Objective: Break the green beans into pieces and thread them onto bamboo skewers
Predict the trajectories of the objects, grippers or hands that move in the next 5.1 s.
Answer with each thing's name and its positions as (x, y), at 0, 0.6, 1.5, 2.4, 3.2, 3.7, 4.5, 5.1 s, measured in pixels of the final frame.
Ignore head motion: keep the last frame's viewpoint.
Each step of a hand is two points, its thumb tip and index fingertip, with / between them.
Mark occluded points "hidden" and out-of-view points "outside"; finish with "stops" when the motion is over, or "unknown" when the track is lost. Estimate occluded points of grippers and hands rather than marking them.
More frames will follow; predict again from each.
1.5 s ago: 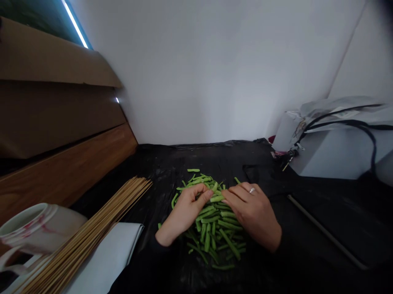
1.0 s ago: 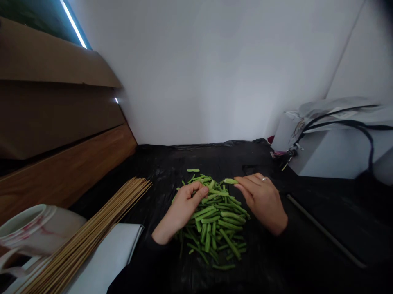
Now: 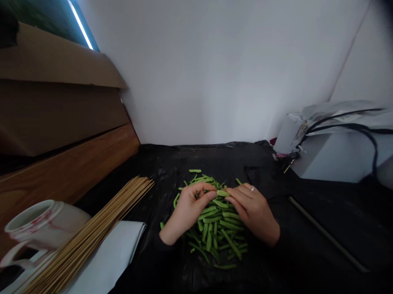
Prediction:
short green bean length: (223, 194) (223, 198) (239, 188) (221, 196) (217, 196) (220, 202) (223, 199) (225, 202)
left hand: (217, 192)/(216, 193) (220, 197)/(219, 201) (198, 185)/(200, 189) (218, 190)/(219, 193) (213, 186)/(207, 200) (221, 195)/(218, 206) (220, 204)/(225, 192) (226, 208)/(226, 211)
right hand: (229, 198)/(224, 193) (228, 203)/(221, 201) (245, 179)/(237, 180) (225, 202)/(219, 204) (225, 207)/(223, 207) (220, 215)/(219, 217) (226, 203)/(225, 208) (228, 205)/(230, 218)

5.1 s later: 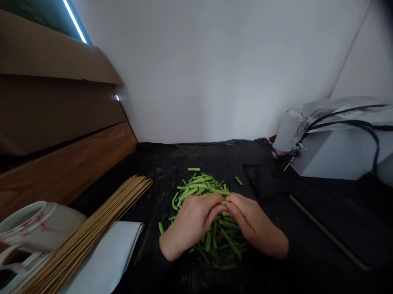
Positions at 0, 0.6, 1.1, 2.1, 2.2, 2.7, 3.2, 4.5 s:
short green bean length: (225, 202) (226, 196) (230, 194) (223, 199) (223, 200) (227, 197) (235, 189) (223, 196)
left hand: (226, 208)/(226, 210) (220, 191)/(222, 194) (204, 179)/(209, 181) (218, 196)/(217, 203) (219, 196)/(218, 204) (219, 195)/(217, 203) (200, 182)/(196, 195) (219, 205)/(226, 204)
right hand: (228, 205)/(230, 218) (227, 201)/(224, 203) (231, 194)/(227, 196) (226, 203)/(221, 197) (227, 204)/(220, 200) (230, 198)/(225, 196) (241, 183)/(237, 181) (229, 203)/(220, 198)

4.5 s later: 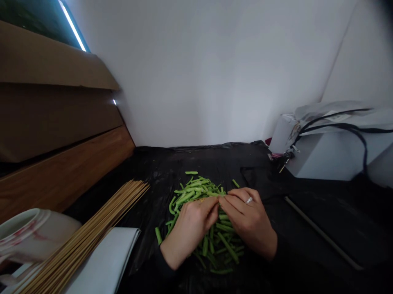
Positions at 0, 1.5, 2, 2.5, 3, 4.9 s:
short green bean length: (219, 200) (228, 198) (237, 187) hidden hidden hidden
left hand: (216, 208)/(223, 208) (214, 196)/(215, 199) (202, 185)/(203, 189) (196, 181)/(191, 196) (191, 186)/(192, 186) unknown
right hand: (225, 207)/(217, 202) (231, 192)/(225, 191) (240, 183)/(234, 183) (238, 183)/(233, 178) (236, 189)/(229, 186) (233, 200)/(220, 192)

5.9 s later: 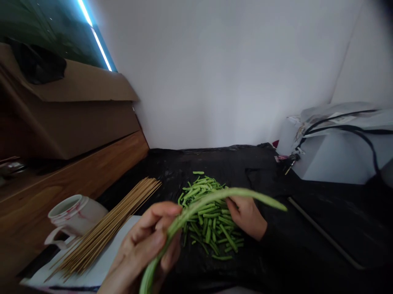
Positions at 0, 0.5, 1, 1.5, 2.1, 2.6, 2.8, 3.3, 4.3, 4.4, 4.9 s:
long curled green bean: (200, 203) (222, 182) (238, 200) (240, 181) (259, 132) (253, 168) (258, 170) (257, 168) (251, 172) stops
left hand: (165, 227)/(175, 213) (230, 154)/(226, 145) (222, 202)/(246, 226) (219, 236)/(229, 241) (212, 189)/(215, 186) (224, 184)/(223, 167) (208, 173)/(210, 171) (212, 176)/(216, 180) (220, 187)/(219, 189) (221, 187)/(220, 188) (221, 184)/(220, 184)
right hand: (227, 199)/(219, 198) outside (250, 173)/(247, 184) (272, 160)/(264, 160) (255, 131)/(244, 128) (232, 174)/(228, 176) (237, 176)/(236, 176) (235, 178)/(234, 179) (235, 176)/(235, 178) (235, 176)/(234, 178) (232, 179)/(232, 184)

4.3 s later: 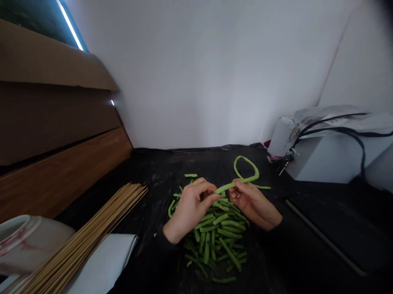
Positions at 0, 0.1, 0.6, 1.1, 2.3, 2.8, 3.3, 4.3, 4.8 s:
left hand: (219, 195)/(218, 197) (220, 195)/(218, 196) (221, 192)/(219, 192) (219, 189)/(219, 183) (218, 190)/(217, 194) (221, 195)/(218, 198) (225, 207)/(225, 211) outside (214, 208)/(218, 217)
right hand: (235, 182)/(234, 184) (235, 182)/(234, 184) (231, 185)/(232, 191) (233, 185)/(232, 191) (235, 185)/(233, 189) (234, 189)/(233, 188) (236, 198)/(233, 202) (242, 184)/(238, 186) (238, 190)/(237, 195)

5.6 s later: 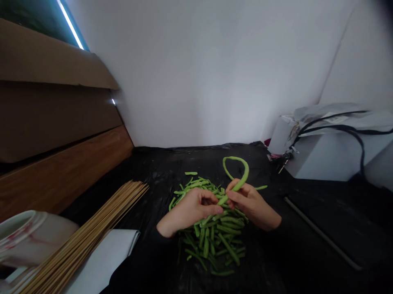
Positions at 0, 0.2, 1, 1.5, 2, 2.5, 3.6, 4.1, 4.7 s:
long curled green bean: (246, 174) (253, 173) (258, 175) (259, 175) (258, 175) (258, 187) (256, 188) (256, 187) (247, 181)
left hand: (226, 211)/(222, 213) (225, 201)/(219, 204) (210, 178)/(210, 174) (208, 176)/(207, 179) (217, 189)/(215, 193) (205, 187)/(205, 195) (221, 197)/(221, 199) (219, 194)/(216, 190) (216, 191)/(217, 187)
right hand: (227, 192)/(228, 194) (233, 186)/(231, 188) (237, 182)/(232, 180) (240, 179)/(236, 179) (236, 186)/(231, 182) (233, 188)/(226, 181) (230, 191)/(224, 183) (229, 193)/(226, 184) (236, 183)/(233, 179)

